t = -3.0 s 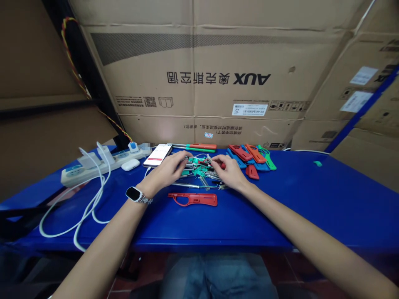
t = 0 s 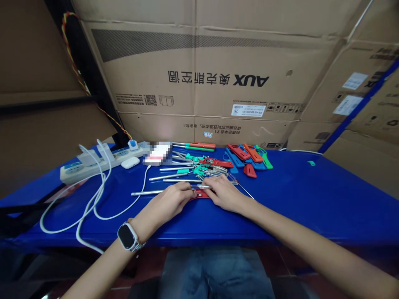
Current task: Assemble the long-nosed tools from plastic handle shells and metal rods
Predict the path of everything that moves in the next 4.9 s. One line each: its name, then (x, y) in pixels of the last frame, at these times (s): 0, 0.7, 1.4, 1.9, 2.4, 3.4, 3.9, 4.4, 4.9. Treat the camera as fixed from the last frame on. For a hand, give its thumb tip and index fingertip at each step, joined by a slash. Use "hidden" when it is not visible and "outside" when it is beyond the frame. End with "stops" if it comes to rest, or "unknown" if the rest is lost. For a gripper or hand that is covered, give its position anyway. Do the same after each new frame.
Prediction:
left hand: (191, 196)/(197, 200) (200, 192)/(199, 186) (200, 203)/(201, 190) (202, 199)/(200, 189) (203, 197)/(202, 189) (192, 188)/(195, 190) (193, 187)/(192, 191) (191, 188)/(192, 192) (189, 187)/(190, 191)

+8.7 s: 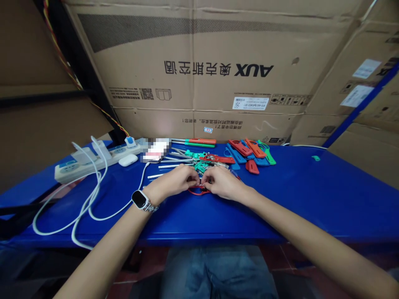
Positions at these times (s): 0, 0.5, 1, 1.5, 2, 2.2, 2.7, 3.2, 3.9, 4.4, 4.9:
red handle shell, inner side: (207, 189) (207, 190) (209, 190) (209, 190) (209, 190) (209, 190) (208, 191) (209, 191) (198, 192) stops
green plastic trigger: hidden hidden (200, 167) (198, 165) (204, 177) (202, 180) (197, 189) (198, 189) (202, 187) stops
left hand: (196, 183)/(199, 186) (197, 184)/(199, 186) (199, 177)/(197, 180) (196, 169)/(198, 165) (200, 175)/(201, 175) (198, 179)/(201, 180) (193, 186)/(194, 190) (194, 186)/(194, 189) (196, 188)/(196, 187) (195, 194)/(195, 196) (195, 194)/(195, 196)
right hand: (207, 184)/(202, 187) (206, 184)/(202, 186) (207, 172)/(204, 174) (202, 167)/(203, 166) (198, 174)/(202, 170) (202, 174)/(205, 173) (208, 187)/(208, 188) (208, 186)/(208, 188) (200, 189)/(200, 188) (203, 189)/(202, 188) (201, 190)/(203, 190)

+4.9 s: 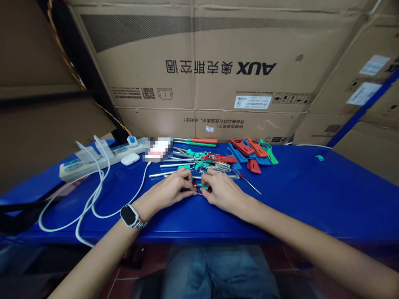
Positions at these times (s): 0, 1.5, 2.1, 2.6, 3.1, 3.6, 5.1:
red handle shell, inner side: (199, 192) (202, 189) (202, 189) (212, 189) (212, 190) (214, 190) (215, 187)
metal rod with igniter assembly: hidden (185, 182) (183, 185) (194, 185) hidden hidden (194, 187)
left hand: (196, 193)/(196, 195) (189, 186)/(191, 187) (190, 189)/(190, 189) (202, 189)/(204, 184) (200, 186)/(203, 188) (198, 186)/(201, 190) (213, 180)/(215, 178)
right hand: (202, 189)/(204, 189) (201, 188)/(201, 185) (202, 190)/(204, 186) (215, 183)/(207, 185) (213, 185)/(208, 188) (213, 184)/(209, 186) (224, 167)/(219, 167)

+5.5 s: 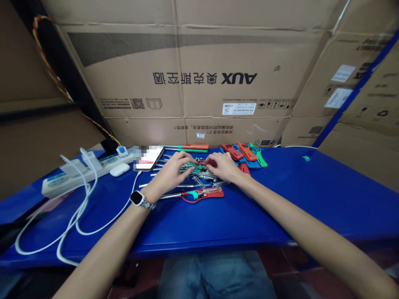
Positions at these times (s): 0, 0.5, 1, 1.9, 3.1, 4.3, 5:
red handle shell, inner side: (204, 194) (204, 194) (198, 195) (199, 197) (197, 184) (165, 169) (157, 177)
metal rod with igniter assembly: (175, 195) (175, 195) (165, 195) (165, 198) (193, 141) (188, 158) (200, 165)
green plastic trigger: (194, 195) (194, 195) (193, 194) (193, 196) (194, 174) hidden hidden
red handle shell, outer cover: (208, 164) (205, 176) (199, 191) (200, 195) (199, 184) (167, 167) (157, 175)
left hand: (195, 166)/(198, 164) (184, 177)/(190, 170) (182, 195)/(183, 194) (181, 197)/(181, 196) (199, 155)/(199, 161) (180, 167)/(183, 166) (186, 173)/(190, 171)
right hand: (207, 165)/(206, 164) (201, 179)/(195, 170) (201, 197)/(195, 189) (203, 199)/(201, 192) (194, 177)/(197, 187) (177, 177)/(180, 174) (223, 156)/(221, 158)

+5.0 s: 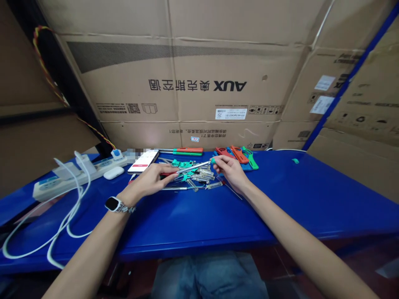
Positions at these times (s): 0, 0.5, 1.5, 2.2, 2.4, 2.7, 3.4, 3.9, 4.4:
red handle shell, inner side: (150, 180) (149, 181) (150, 181) (151, 183) (152, 184) (157, 190) (170, 206) (167, 202) (167, 201)
metal rod with igniter assembly: (191, 168) (191, 170) (194, 171) (194, 172) (194, 173) (199, 166) (197, 161) (192, 156) (193, 154)
red handle shell, outer cover: (150, 178) (150, 179) (151, 179) (152, 181) (153, 183) (157, 188) (169, 205) (166, 201) (167, 201)
small green plastic collar: (213, 161) (210, 164) (212, 167) (212, 166) (213, 167) (211, 160) (206, 145) (192, 153) (183, 167)
left hand: (179, 176)/(183, 174) (181, 176)/(185, 173) (182, 177)/(186, 175) (184, 179)/(189, 177) (185, 179)/(188, 177) (194, 176)/(190, 182) (197, 168)/(196, 179) (194, 164)/(192, 174) (179, 164)/(185, 162)
right hand: (215, 159)/(213, 161) (210, 162)/(209, 163) (212, 165)/(211, 166) (211, 164)/(213, 167) (210, 161)/(217, 171) (209, 143)/(209, 155) (212, 131)/(201, 147) (192, 138)/(187, 157) (181, 164)/(189, 170)

